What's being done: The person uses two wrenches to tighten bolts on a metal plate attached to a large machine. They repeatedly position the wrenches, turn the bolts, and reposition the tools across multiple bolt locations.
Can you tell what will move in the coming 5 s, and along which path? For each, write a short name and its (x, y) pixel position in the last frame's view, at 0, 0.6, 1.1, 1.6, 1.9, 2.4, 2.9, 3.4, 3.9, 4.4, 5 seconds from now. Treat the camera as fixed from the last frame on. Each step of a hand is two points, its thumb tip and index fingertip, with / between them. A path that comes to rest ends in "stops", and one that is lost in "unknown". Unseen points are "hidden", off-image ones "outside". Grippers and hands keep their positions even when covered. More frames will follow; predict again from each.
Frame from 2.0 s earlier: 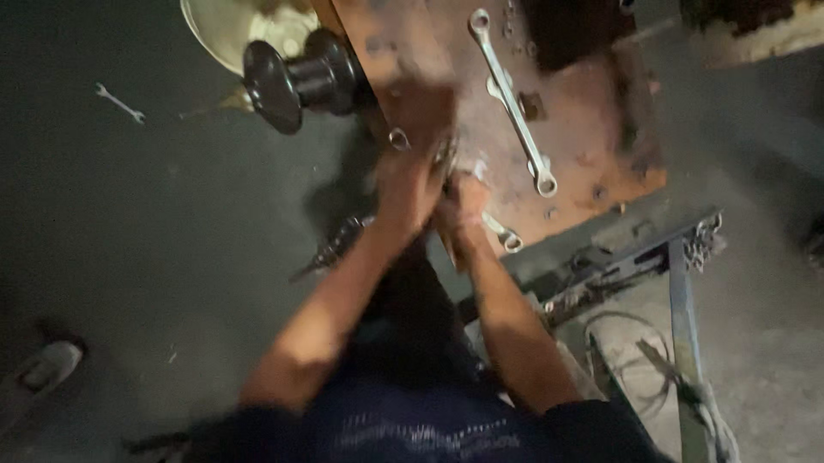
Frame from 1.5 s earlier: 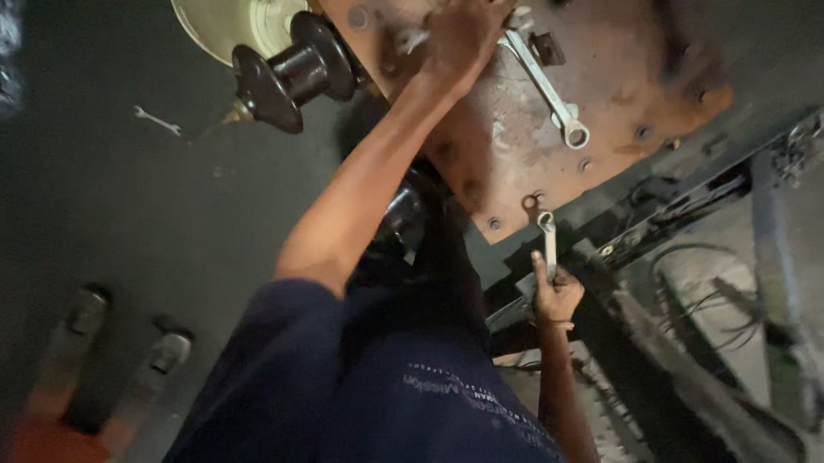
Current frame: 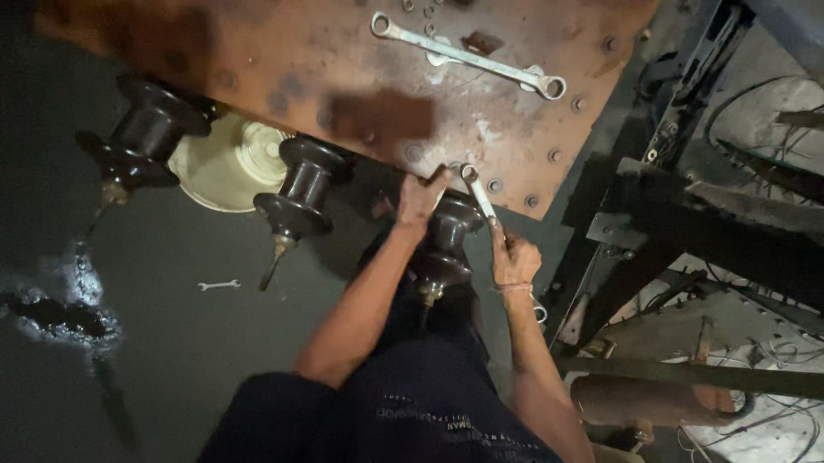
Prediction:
long double ring wrench: (502, 240) (521, 198) (507, 194) (538, 176) (527, 189) (508, 207) (547, 150) (463, 144) (466, 142) (467, 141) (473, 137)
small open-end wrench: hidden hidden hidden hidden hidden hidden (411, 217) (415, 207) (416, 206) (419, 201) (424, 192)
left hand: (448, 173)/(438, 168) (450, 157)/(443, 153) (457, 150)/(447, 147) (466, 148)/(456, 139) (465, 146)/(455, 137) (462, 159)/(451, 147) (431, 171)/(427, 175) (441, 168)/(459, 172) (443, 162)/(458, 168) (447, 165)/(459, 174) (457, 166)/(459, 176)
right hand: (494, 228)/(497, 242) (517, 180)/(529, 159) (537, 160)/(547, 154) (527, 155)/(539, 140) (515, 182)/(528, 171) (488, 185)/(500, 186) (495, 141)/(519, 137) (426, 126)/(447, 128) (429, 126)/(448, 131) (432, 132)/(441, 128) (436, 123)/(454, 127)

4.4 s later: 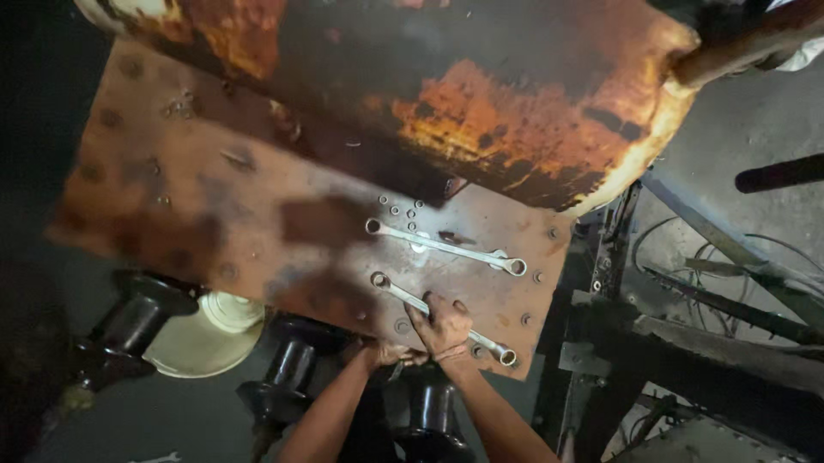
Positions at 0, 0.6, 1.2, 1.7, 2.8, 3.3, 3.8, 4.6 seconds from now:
left hand: (422, 333)/(433, 339) (432, 334)/(434, 343) (420, 315)/(435, 325) (429, 338)/(440, 340) (433, 333)/(440, 345) (438, 328)/(447, 333) stops

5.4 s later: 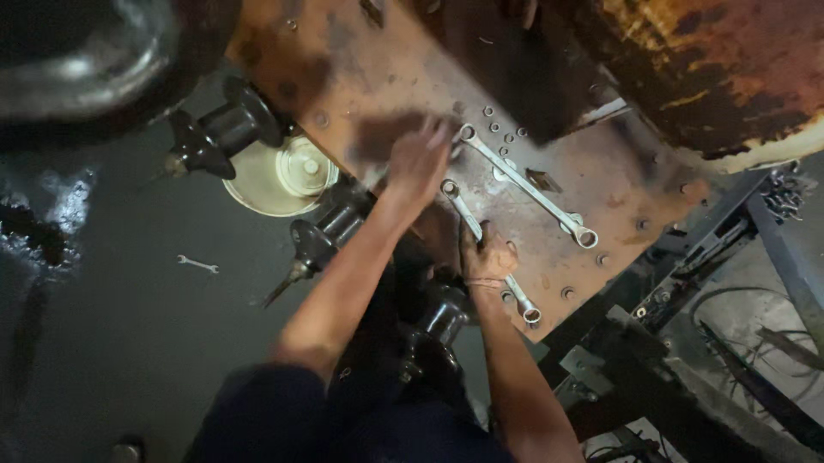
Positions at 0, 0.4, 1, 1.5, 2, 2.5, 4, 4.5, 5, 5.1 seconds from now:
long double ring wrench: (489, 252) (486, 247) (545, 362) (494, 388) (488, 380) (508, 315) (511, 294) (533, 242) (531, 249) (528, 249)
small open-end wrench: hidden hidden (423, 289) (423, 269) (418, 267) hidden (434, 279) (421, 279) stops
left hand: (446, 149)/(452, 129) (418, 182)/(416, 177) (434, 263)/(440, 258) (441, 262)/(447, 254) (445, 248)/(451, 244) (461, 251)/(457, 245) (451, 237)/(451, 242) (449, 244)/(440, 254) (450, 239)/(447, 243) (450, 239)/(449, 244)
right hand: (465, 224)/(478, 234) (461, 218)/(475, 228) (556, 336)/(534, 363) (507, 360)/(484, 384) (498, 348)/(482, 372) (481, 285)/(493, 288) (506, 287)/(521, 286) (527, 265)/(527, 241) (518, 243)/(507, 229) (503, 250)/(520, 243)

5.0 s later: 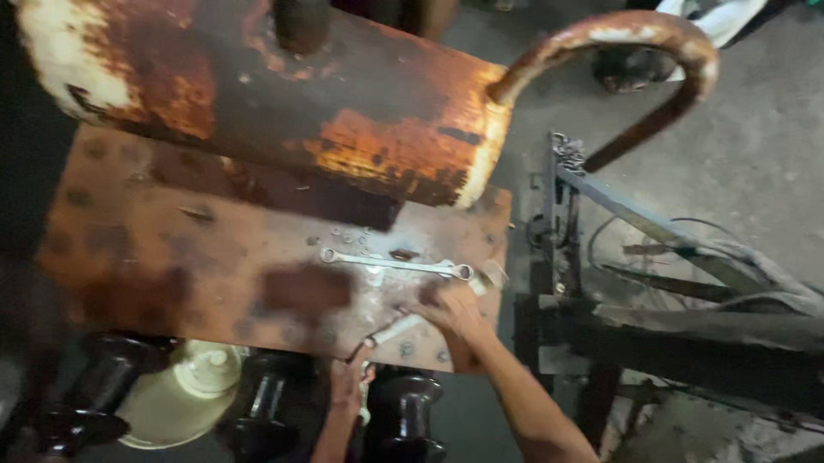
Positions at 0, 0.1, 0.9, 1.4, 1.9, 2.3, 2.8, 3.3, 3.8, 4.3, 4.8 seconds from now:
long double ring wrench: (431, 310) (426, 313) (447, 320) (367, 327) stops
small open-end wrench: (364, 394) (362, 392) (347, 393) (380, 382) (383, 384) stops
left hand: (369, 345)/(369, 349) (368, 344)/(371, 349) (380, 358)/(379, 356) (371, 350)/(380, 346) (366, 342)/(386, 331) (383, 356)/(386, 348) (394, 365)/(392, 364) (395, 370)/(391, 368) (392, 376)/(386, 372) (377, 349)/(389, 347) (368, 343)/(386, 338)
right hand: (419, 313)/(404, 307) (409, 326)/(418, 313) (408, 325)/(428, 321) (331, 331)/(357, 327) stops

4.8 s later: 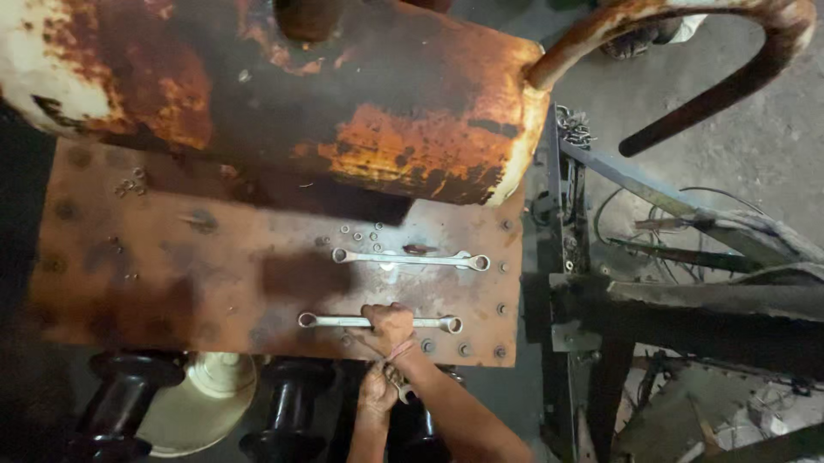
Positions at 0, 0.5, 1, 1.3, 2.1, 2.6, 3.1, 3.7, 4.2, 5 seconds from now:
long double ring wrench: (380, 322) (375, 320) (477, 357) (489, 390) (476, 400) (480, 409) (434, 382) (448, 385) (439, 386) (412, 299)
small open-end wrench: (397, 382) (374, 396) hidden hidden (370, 378) (376, 377) (387, 363) (358, 374) (369, 383) (359, 381)
left hand: (379, 336)/(398, 329) (374, 353)/(373, 349) (324, 249)/(320, 238) (332, 277)/(320, 287) (365, 356)/(369, 346) (368, 353)/(360, 337) (364, 338)/(359, 326) (362, 364)/(361, 357) (362, 344)/(360, 347) (339, 324)/(351, 344)
right hand: (348, 331)/(369, 323) (343, 327)/(362, 314) (464, 330)/(472, 355) (475, 363)/(484, 393) (464, 377)/(475, 411) (465, 385)/(479, 415) (408, 362)/(420, 361) (425, 361)/(442, 378) (413, 365)/(427, 370) (405, 315)/(424, 306)

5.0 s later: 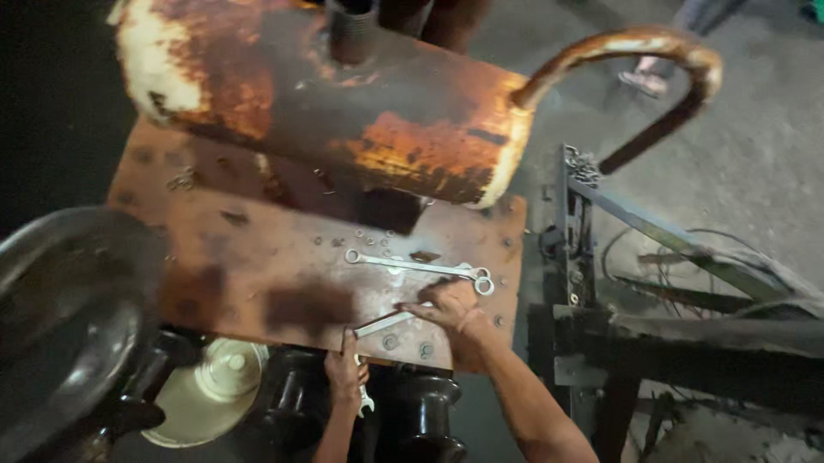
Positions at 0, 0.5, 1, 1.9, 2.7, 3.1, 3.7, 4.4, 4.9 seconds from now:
long double ring wrench: (417, 310) (410, 313) (405, 332) (409, 324) (340, 324) (344, 326) (348, 325) (352, 324) (350, 319)
left hand: (347, 331)/(357, 351) (341, 335)/(354, 349) (338, 337)/(352, 347) (344, 336)/(350, 349) (358, 342)/(366, 333) (362, 338)/(370, 328) (359, 333)/(369, 317) (367, 332)/(374, 319) (368, 327)/(375, 315)
right hand: (410, 325)/(428, 318) (411, 331)/(421, 312) (408, 327)/(428, 326) (381, 334)/(394, 325) (316, 326)/(333, 312) (322, 330)/(340, 323) (324, 328)/(341, 323) stops

